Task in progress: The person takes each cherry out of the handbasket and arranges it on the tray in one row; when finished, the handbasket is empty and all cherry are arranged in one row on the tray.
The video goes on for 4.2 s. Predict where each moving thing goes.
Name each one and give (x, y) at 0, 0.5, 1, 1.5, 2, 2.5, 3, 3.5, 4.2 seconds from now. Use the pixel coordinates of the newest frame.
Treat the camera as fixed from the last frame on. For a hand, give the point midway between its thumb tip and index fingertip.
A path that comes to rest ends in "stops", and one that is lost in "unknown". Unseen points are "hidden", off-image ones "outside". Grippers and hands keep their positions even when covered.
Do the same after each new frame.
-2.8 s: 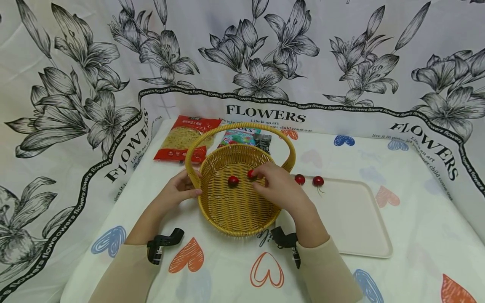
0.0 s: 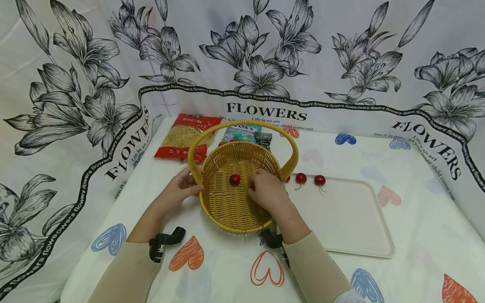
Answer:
red cherry: hidden (251, 187) (247, 190) (246, 191) (244, 191) (250, 178) (271, 172) (303, 167) (302, 188)
right hand: (245, 190) (245, 192) (240, 192) (240, 194) (240, 197) (245, 182) (267, 173) (299, 169) (299, 190)

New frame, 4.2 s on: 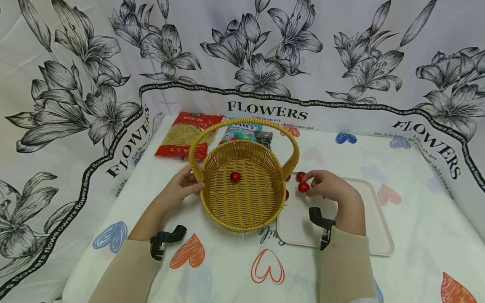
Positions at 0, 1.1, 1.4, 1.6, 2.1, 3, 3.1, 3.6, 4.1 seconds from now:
red cherry: (236, 177) (236, 177) (236, 177) (236, 177) (236, 177) (234, 179) (235, 184) (239, 188) (239, 188)
right hand: (299, 189) (302, 182) (303, 177) (300, 176) (265, 180) (231, 184) (230, 186) stops

